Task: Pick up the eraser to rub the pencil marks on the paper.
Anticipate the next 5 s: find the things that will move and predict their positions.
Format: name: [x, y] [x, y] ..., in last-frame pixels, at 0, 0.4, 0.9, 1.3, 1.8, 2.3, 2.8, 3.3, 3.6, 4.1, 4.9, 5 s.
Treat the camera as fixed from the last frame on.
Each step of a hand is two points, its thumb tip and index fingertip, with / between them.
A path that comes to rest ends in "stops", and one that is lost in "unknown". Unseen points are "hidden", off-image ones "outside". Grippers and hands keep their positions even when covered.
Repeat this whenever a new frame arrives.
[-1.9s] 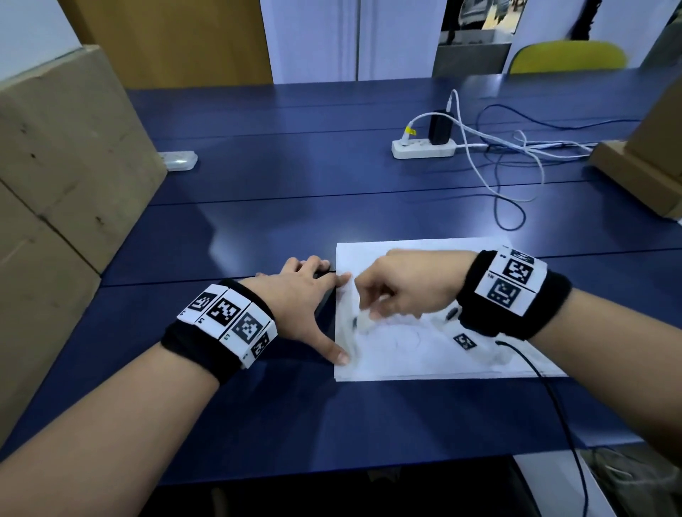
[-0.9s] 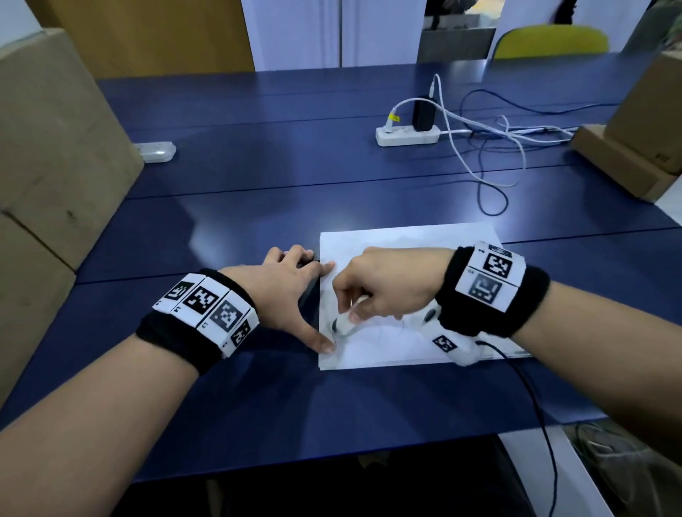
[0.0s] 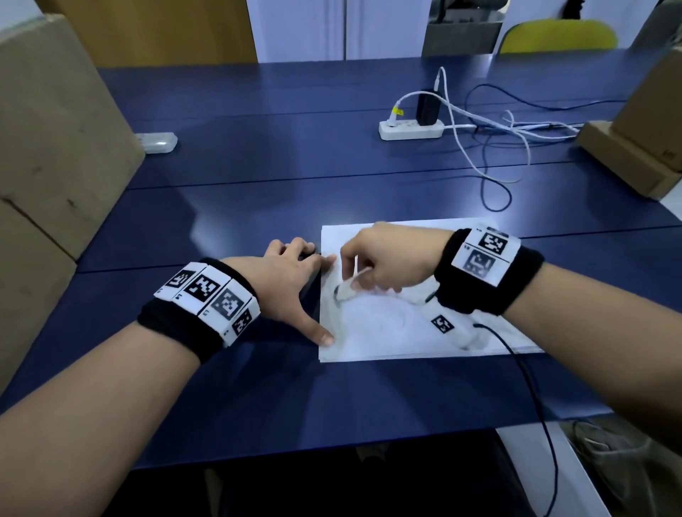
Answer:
white eraser with dark tip: [347, 289] [349, 289] [356, 269] [358, 272] [355, 300] [360, 313] [357, 285] [362, 268] [360, 298] [366, 268] [361, 267] [360, 279]
right hand: [353, 282]/[351, 281] [357, 281]/[354, 279] [361, 266]/[360, 264] [360, 271]/[362, 267] [362, 290]/[359, 288] [363, 310]/[361, 305] [356, 287]/[361, 281] [362, 268]/[368, 265] [363, 298]/[366, 291] [363, 271]/[370, 266] [359, 268]/[365, 262] [359, 278]/[364, 274]

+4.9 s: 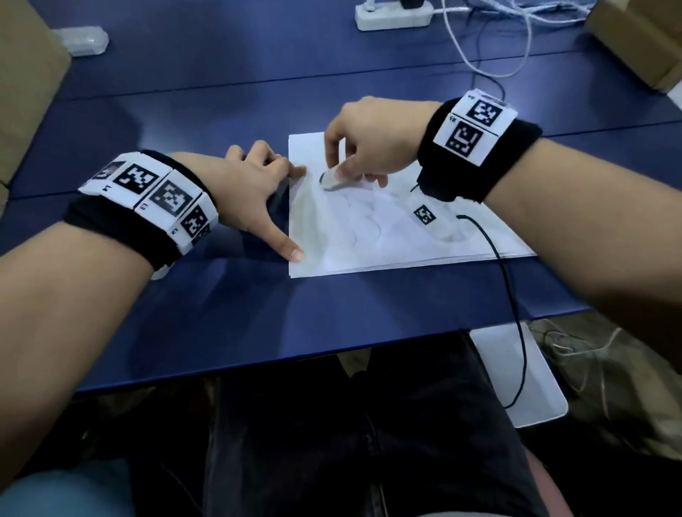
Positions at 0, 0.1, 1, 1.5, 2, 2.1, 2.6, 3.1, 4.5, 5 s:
white eraser with dark tip: [332, 178] [332, 191] [336, 204] [345, 229] [343, 231] [337, 189] [334, 175] [335, 220] [335, 175] [329, 191]
left hand: [303, 263]/[296, 171] [303, 263]/[295, 173] [305, 262]/[297, 174] [305, 264]/[302, 176] [308, 266]/[305, 177] [306, 264]/[308, 173] [302, 264]/[313, 168] [306, 265]/[312, 171] [318, 254]/[308, 171] [317, 253]/[304, 175]
right hand: [330, 178]/[338, 172] [331, 189]/[336, 186] [335, 202]/[339, 196] [345, 222]/[343, 217] [347, 224]/[341, 221] [342, 187]/[341, 185] [339, 170]/[342, 168] [342, 214]/[336, 211] [333, 173]/[346, 172] [323, 194]/[334, 191]

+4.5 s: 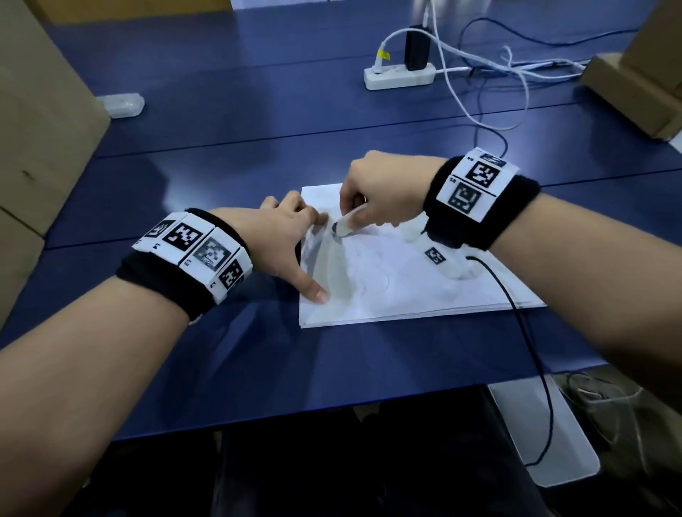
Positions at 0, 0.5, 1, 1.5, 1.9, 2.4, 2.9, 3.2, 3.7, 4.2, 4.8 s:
white eraser with dark tip: [344, 225] [338, 241] [351, 268] [350, 249] [346, 261] [347, 239] [348, 241] [346, 247] [351, 225] [354, 236] [365, 278]
right hand: [343, 224]/[354, 222] [333, 244]/[343, 241] [347, 275]/[356, 270] [345, 251]/[358, 248] [349, 260]/[349, 259] [353, 239]/[354, 241] [347, 243]/[351, 245] [350, 245]/[350, 247] [347, 226]/[355, 227] [352, 240]/[355, 238] [365, 284]/[363, 277]

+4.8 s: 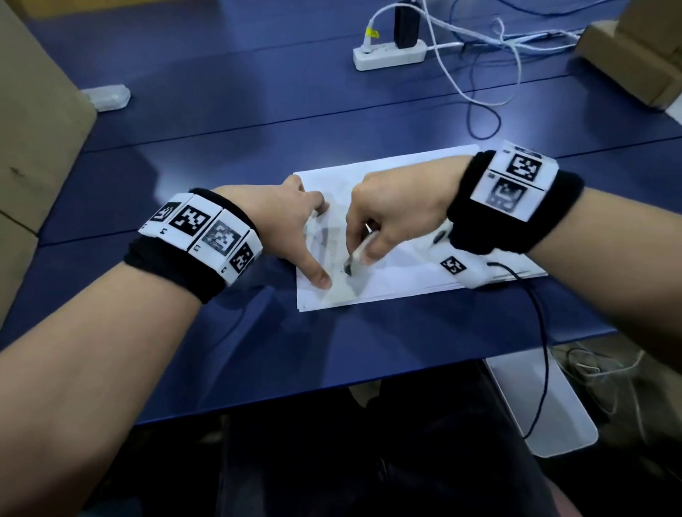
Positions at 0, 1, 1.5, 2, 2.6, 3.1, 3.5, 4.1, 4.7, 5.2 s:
white eraser with dark tip: [358, 260] [345, 213] [342, 203] [347, 218] [353, 259] [344, 233] [353, 239] [353, 215] [362, 257] [354, 232]
right hand: [358, 266]/[357, 259] [344, 219]/[351, 217] [338, 208]/[346, 208] [343, 227]/[354, 220] [355, 259]/[353, 254] [346, 233]/[350, 230] [354, 240]/[356, 235] [348, 221]/[356, 215] [364, 261]/[363, 254] [356, 235]/[361, 230]

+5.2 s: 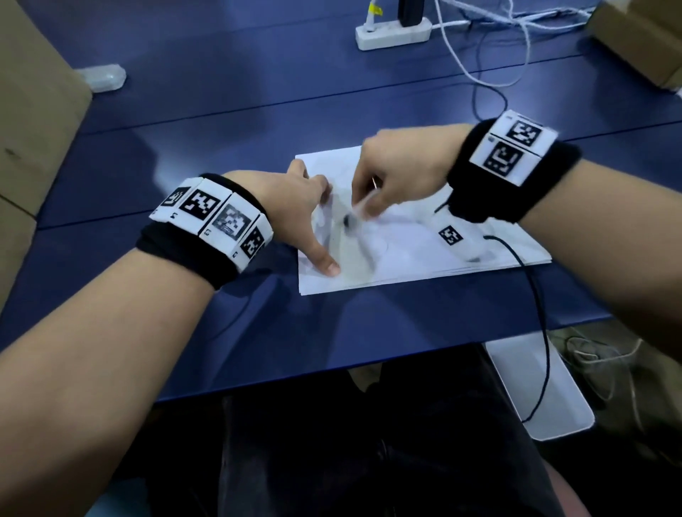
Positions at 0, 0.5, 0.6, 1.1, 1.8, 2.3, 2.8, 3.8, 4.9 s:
white eraser with dark tip: [356, 215] [358, 190] [359, 209] [365, 244] [360, 200] [372, 252] [371, 234] [368, 193] [372, 197]
left hand: [339, 279]/[319, 197] [337, 276]/[325, 194] [341, 277]/[322, 202] [342, 279]/[328, 207] [340, 276]/[338, 196] [339, 278]/[336, 197] [339, 279]/[338, 199] [351, 272]/[336, 196] [360, 269]/[335, 204]
right hand: [357, 219]/[363, 214] [349, 197]/[365, 190] [358, 216]/[364, 206] [371, 247]/[376, 237] [367, 201]/[366, 197] [382, 239]/[380, 237] [380, 231]/[379, 227] [373, 193]/[377, 188] [374, 204]/[378, 197]

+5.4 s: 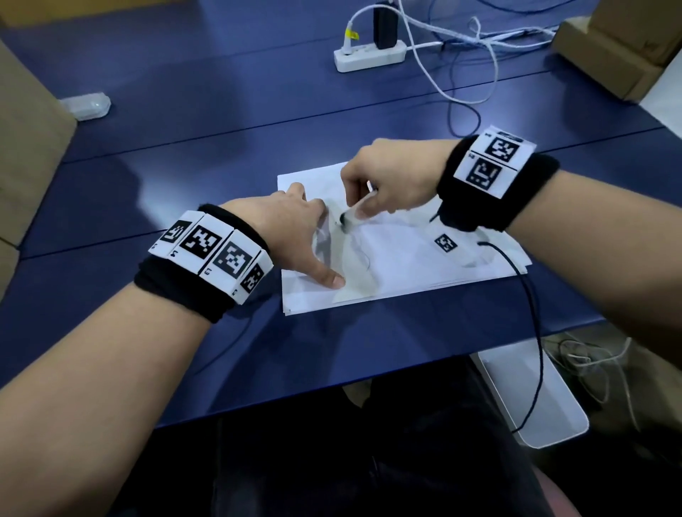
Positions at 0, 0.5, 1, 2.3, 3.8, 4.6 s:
white eraser with dark tip: [353, 214] [368, 259] [370, 268] [370, 227] [365, 220] [369, 222]
right hand: [354, 216]/[358, 209] [373, 253]/[372, 247] [378, 264]/[377, 259] [375, 234]/[379, 227] [371, 227]/[373, 219] [374, 225]/[378, 219]

